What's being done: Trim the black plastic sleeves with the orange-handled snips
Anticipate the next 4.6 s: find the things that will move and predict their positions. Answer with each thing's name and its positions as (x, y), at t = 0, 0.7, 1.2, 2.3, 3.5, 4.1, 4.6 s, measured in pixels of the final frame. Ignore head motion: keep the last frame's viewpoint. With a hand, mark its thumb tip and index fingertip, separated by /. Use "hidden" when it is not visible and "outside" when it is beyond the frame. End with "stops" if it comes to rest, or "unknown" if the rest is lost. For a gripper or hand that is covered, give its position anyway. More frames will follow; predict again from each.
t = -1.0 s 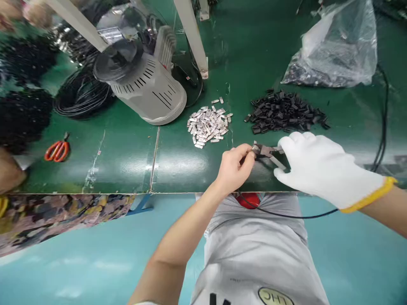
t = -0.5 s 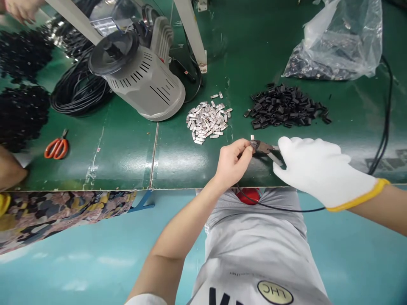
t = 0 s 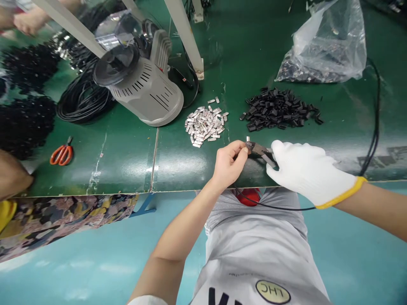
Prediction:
gray-handled metal pliers: (259, 150) (271, 151) (275, 152) (276, 159) (272, 162) (269, 151) (265, 149)
black cable with metal connector: (312, 208) (333, 199) (334, 197) (337, 197) (347, 201) (339, 204) (337, 205)
left hand: (248, 148)/(248, 157) (257, 154)/(253, 164) (258, 157)/(254, 170) (265, 167)/(254, 179) (263, 168)/(253, 177) (254, 149)/(255, 155) (250, 147)/(251, 151)
right hand: (274, 162)/(285, 158) (287, 161)/(295, 143) (293, 158)/(299, 142) (292, 159)/(298, 148) (293, 161)/(287, 152) (281, 162)/(291, 152) (275, 163)/(284, 150)

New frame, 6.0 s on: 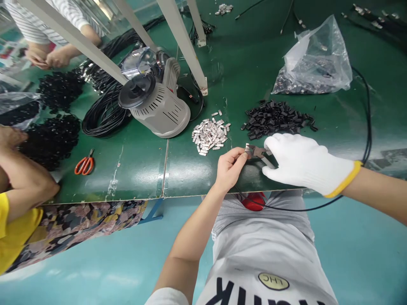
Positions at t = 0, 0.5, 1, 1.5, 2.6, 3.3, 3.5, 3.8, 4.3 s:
gray-handled metal pliers: (259, 152) (268, 154) (270, 154) (272, 157) (273, 163) (275, 166) (273, 165) (272, 164) hidden
left hand: (248, 154)/(249, 159) (254, 159)/(252, 167) (256, 162)/(255, 170) (259, 166)/(256, 175) (261, 167)/(263, 173) (264, 170)/(264, 176) (265, 170)/(263, 177) stops
right hand: (267, 165)/(275, 154) (287, 164)/(284, 149) (288, 159)/(287, 144) (291, 159)/(291, 145) (285, 164)/(286, 153) (290, 165)/(293, 160) (289, 161)/(291, 158) (287, 158)/(292, 159) unknown

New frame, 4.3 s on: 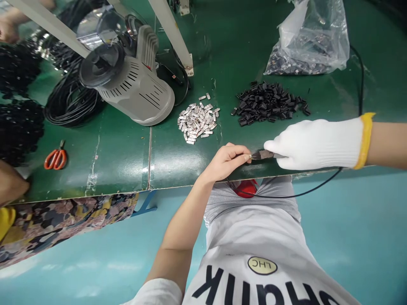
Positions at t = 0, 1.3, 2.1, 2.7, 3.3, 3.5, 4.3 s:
gray-handled metal pliers: hidden (245, 141) (245, 142) (253, 142) (252, 143) (267, 141) (283, 138)
black cable with metal connector: (323, 184) (307, 190) (311, 194) (321, 188) (322, 189) (327, 185) (317, 193)
left hand: (254, 156)/(251, 165) (234, 138)/(237, 141) (236, 138)/(238, 145) (241, 144)/(246, 150) (242, 143)/(244, 153) (240, 140)/(243, 146) (243, 152)/(244, 158)

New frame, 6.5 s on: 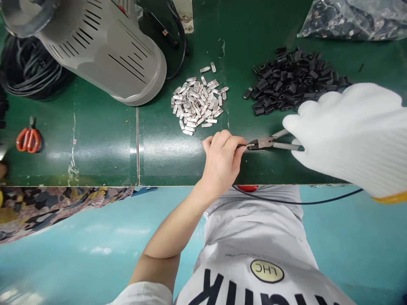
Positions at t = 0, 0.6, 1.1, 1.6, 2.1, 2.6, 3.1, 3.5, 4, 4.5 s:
gray-handled metal pliers: hidden hidden hidden hidden (264, 149) (264, 147) (268, 150) (271, 154) (272, 158) (273, 160)
black cable with metal connector: (336, 197) (339, 197) (336, 200) (340, 203) (335, 206) (349, 205) (339, 209) (335, 213) (352, 212) (361, 214)
left hand: (242, 145)/(245, 146) (241, 145)/(244, 147) (240, 146)/(245, 148) (242, 146)/(245, 148) (241, 148)/(245, 149) (242, 148)/(246, 150) (243, 151)/(246, 153) (246, 155)/(247, 157) (245, 163)/(250, 165) (247, 165)/(253, 170)

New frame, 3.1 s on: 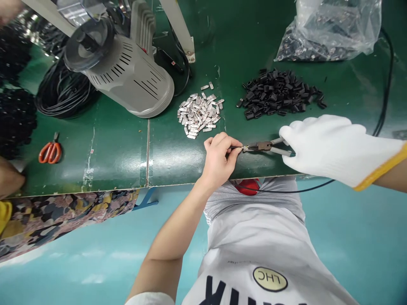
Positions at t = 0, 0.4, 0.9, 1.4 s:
black cable with metal connector: (320, 186) (315, 187) (326, 183) (330, 182)
left hand: (238, 148)/(241, 149) (240, 149)/(241, 151) (240, 154)/(244, 156) (241, 155)/(245, 158)

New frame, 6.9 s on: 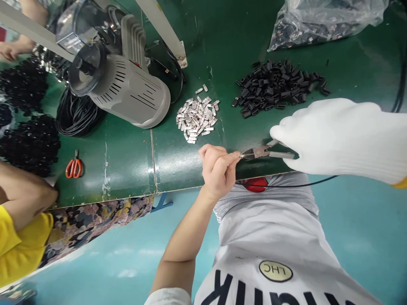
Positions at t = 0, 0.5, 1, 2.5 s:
gray-handled metal pliers: hidden hidden (260, 151) (300, 149)
black cable with metal connector: (323, 180) (331, 177) (330, 178) (404, 166)
left hand: (236, 156)/(238, 158) (237, 156)/(240, 159) (236, 157)/(237, 157) (267, 189)/(263, 188)

